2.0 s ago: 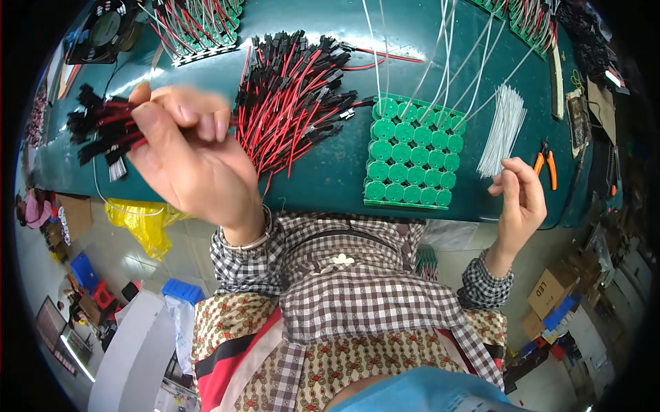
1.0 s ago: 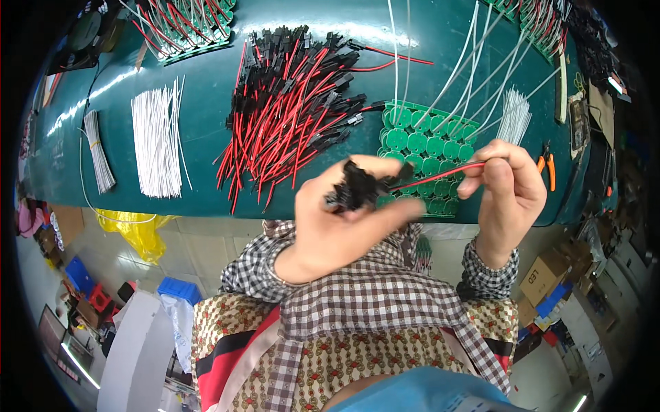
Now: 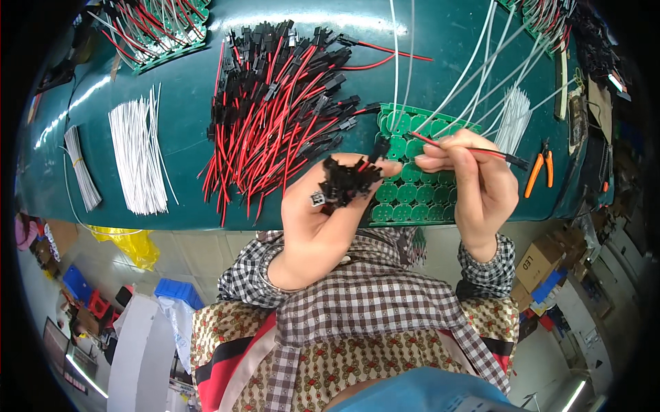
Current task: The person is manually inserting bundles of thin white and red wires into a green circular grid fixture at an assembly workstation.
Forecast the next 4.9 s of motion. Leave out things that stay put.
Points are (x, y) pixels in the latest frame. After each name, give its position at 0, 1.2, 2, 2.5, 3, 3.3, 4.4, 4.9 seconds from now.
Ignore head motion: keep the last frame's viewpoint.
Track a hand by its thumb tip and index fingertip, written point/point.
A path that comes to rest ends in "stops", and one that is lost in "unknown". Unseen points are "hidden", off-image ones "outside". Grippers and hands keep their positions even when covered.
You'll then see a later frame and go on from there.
bundle of red and black connector wires: (349, 182) (355, 179) (371, 202) (364, 192) (338, 206) (390, 215) (377, 204) (378, 203)
red and black connector wire: (469, 150) (448, 87) (424, 74) (413, 77) stops
red and black connector wire: hidden hidden hidden hidden (475, 182) (481, 191) (481, 150) (483, 144)
left hand: (366, 184)/(382, 166) (366, 174)/(383, 167) (370, 211)/(383, 178) (372, 203)/(380, 182) (367, 205)/(367, 184) (414, 223)/(420, 198) (356, 202)/(385, 172) (359, 200)/(387, 172)
right hand: (455, 148)/(443, 146) (414, 127)/(437, 128) (427, 110)/(433, 98) (448, 138)/(456, 131) (527, 173)/(510, 149) (497, 191)/(492, 160) (464, 146)/(456, 144) (472, 144)/(460, 143)

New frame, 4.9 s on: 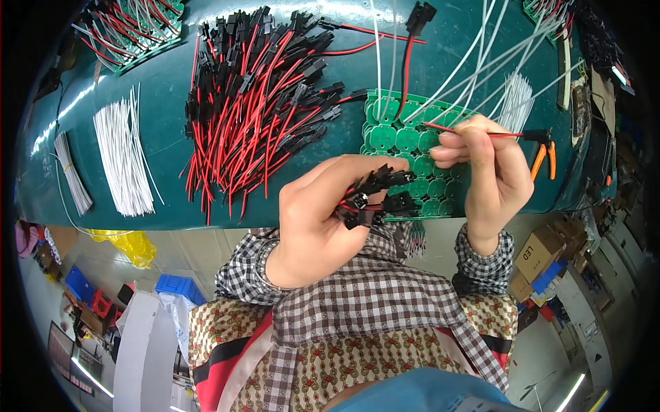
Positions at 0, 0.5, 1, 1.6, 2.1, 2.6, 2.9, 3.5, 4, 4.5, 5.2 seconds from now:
bundle of red and black connector wires: (371, 198) (373, 197) (376, 196) (376, 194) (374, 200) (416, 221) (349, 217) (381, 228) (368, 196) (369, 197) (407, 233)
red and black connector wire: (485, 134) (483, 124) (484, 138) (477, 136) (417, 68) stops
red and black connector wire: hidden hidden hidden hidden hidden (445, 211) (467, 178) (484, 178) (495, 140) (493, 141) (464, 79)
left hand: (351, 195)/(381, 164) (347, 194)/(380, 163) (354, 188)/(382, 159) (360, 184)/(383, 159) (361, 195)/(388, 163) (379, 232)/(414, 187) (381, 210)/(386, 174) (403, 212)/(414, 196) (352, 212)/(391, 162) (353, 208)/(393, 161) (392, 227)/(413, 184)
right hand: (472, 134)/(459, 132) (478, 124)/(458, 119) (463, 132)/(464, 135) (456, 132)/(461, 135) (449, 150)/(477, 135) (465, 200)/(468, 183) (539, 170)/(513, 146) (475, 178)/(461, 184) (473, 142)/(465, 137) (468, 140)/(466, 137) (418, 266)/(428, 235)

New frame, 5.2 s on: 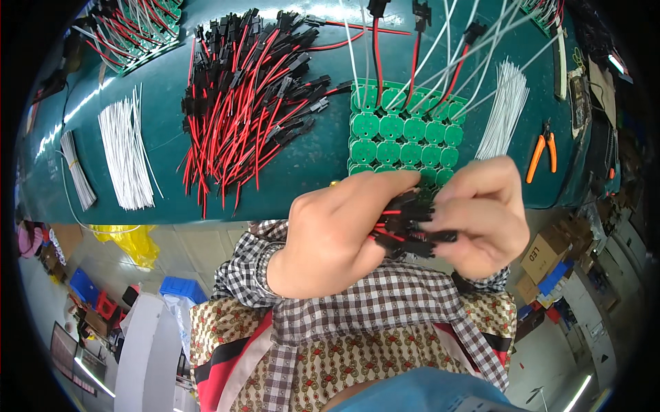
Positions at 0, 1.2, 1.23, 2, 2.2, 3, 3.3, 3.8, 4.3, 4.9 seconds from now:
bundle of red and black connector wires: (402, 225) (407, 253) (407, 251) (384, 207) (383, 208) (415, 248) (424, 237) (410, 213) (390, 225) (390, 221)
red and black connector wire: hidden (491, 184) (488, 179) (499, 135) (495, 142) (469, 77) stops
red and black connector wire: hidden hidden hidden hidden hidden hidden (433, 247) (449, 216) (493, 181) (507, 146)
left hand: (387, 220)/(406, 174) (421, 235)/(428, 206) (415, 227)/(425, 197) (371, 189)/(400, 157) (367, 188)/(396, 158) (408, 229)/(422, 182) (397, 225)/(431, 177) (365, 220)/(408, 174) (418, 210)/(431, 190) (361, 214)/(405, 163)
right hand: (412, 257)/(420, 222) (461, 197)/(457, 198) (464, 188)/(458, 188) (490, 137)/(480, 135) (484, 137)/(480, 138) (422, 284)/(434, 240) (429, 282)/(436, 235) (448, 219)/(454, 198) (513, 181)/(505, 160) (492, 141)/(488, 135)

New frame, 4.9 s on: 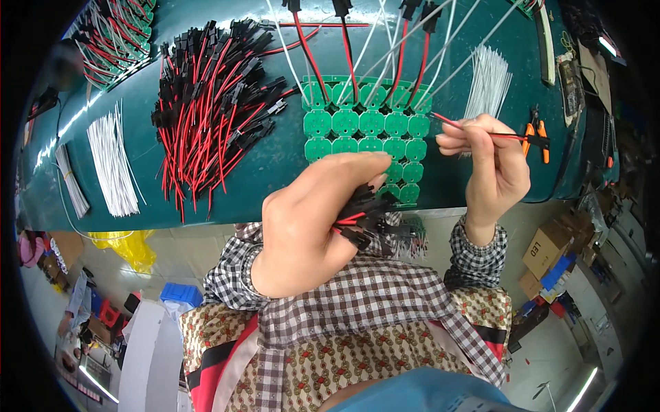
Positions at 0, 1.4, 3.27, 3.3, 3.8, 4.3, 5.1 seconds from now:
red and black connector wire: (490, 134) (489, 118) hidden hidden (467, 71) stops
bunch of thin white wires: hidden hidden hidden hidden (96, 153) (99, 185) (218, 106)
bunch of thin white wires: hidden hidden hidden hidden (496, 111) (546, 135) (510, 143)
left hand: (333, 212)/(375, 158) (331, 222)/(377, 163) (115, 159)/(113, 161) (119, 153)/(118, 157) (97, 167)/(98, 170) (103, 197)/(98, 179) (263, 136)/(260, 117)
right hand: (472, 130)/(468, 123) (470, 114)/(470, 111) (514, 111)/(508, 116) (514, 114)/(509, 118) (497, 110)/(492, 104) (539, 131)/(536, 123) (456, 150)/(465, 133)

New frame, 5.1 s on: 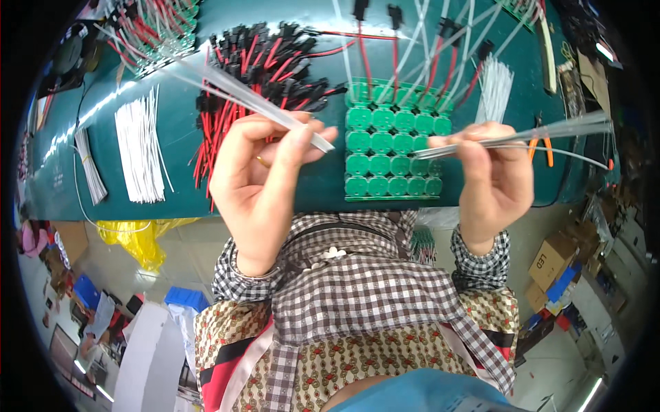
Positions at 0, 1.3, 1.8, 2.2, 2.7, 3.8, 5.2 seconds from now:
bunch of thin white wires: (253, 101) (278, 82) (346, 76) (315, 85) (331, 86) (382, 73) (400, 75)
bunch of thin white wires: (510, 138) (421, 81) (437, 84) (472, 117) (470, 117) (423, 77) (480, 101)
left hand: (294, 130)/(291, 114) (329, 128)/(313, 124) (350, 125)/(337, 118) (330, 132)/(323, 116) (347, 134)/(335, 128) (362, 123)/(352, 117) (375, 135)/(373, 123)
right hand: (464, 146)/(471, 131) (377, 128)/(393, 106) (396, 117)/(411, 101) (414, 124)/(431, 112) (413, 125)/(430, 113) (409, 116)/(409, 82) (429, 118)/(439, 110)

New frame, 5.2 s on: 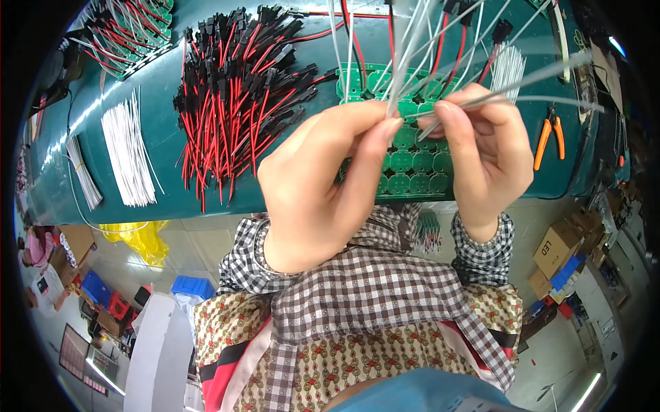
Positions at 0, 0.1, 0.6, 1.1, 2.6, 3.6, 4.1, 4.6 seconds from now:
bunch of thin white wires: (404, 60) (381, 64) (364, 66) (370, 61) (399, 65) (416, 65) (424, 66) (418, 70)
bunch of thin white wires: (495, 93) (497, 102) (495, 94) (465, 77) (489, 91) (501, 104) (524, 128) (523, 125)
left hand: (376, 128)/(373, 114) (373, 126)/(369, 112) (383, 123)/(371, 120) (385, 119)/(371, 115) (401, 122)/(396, 114) unknown
right hand: (437, 109)/(449, 101) (436, 114)/(451, 109) (428, 113)/(446, 107) (422, 112)/(440, 91) (437, 113)/(452, 99) (439, 115)/(454, 108) (466, 116)/(487, 117) (472, 115)/(483, 109)

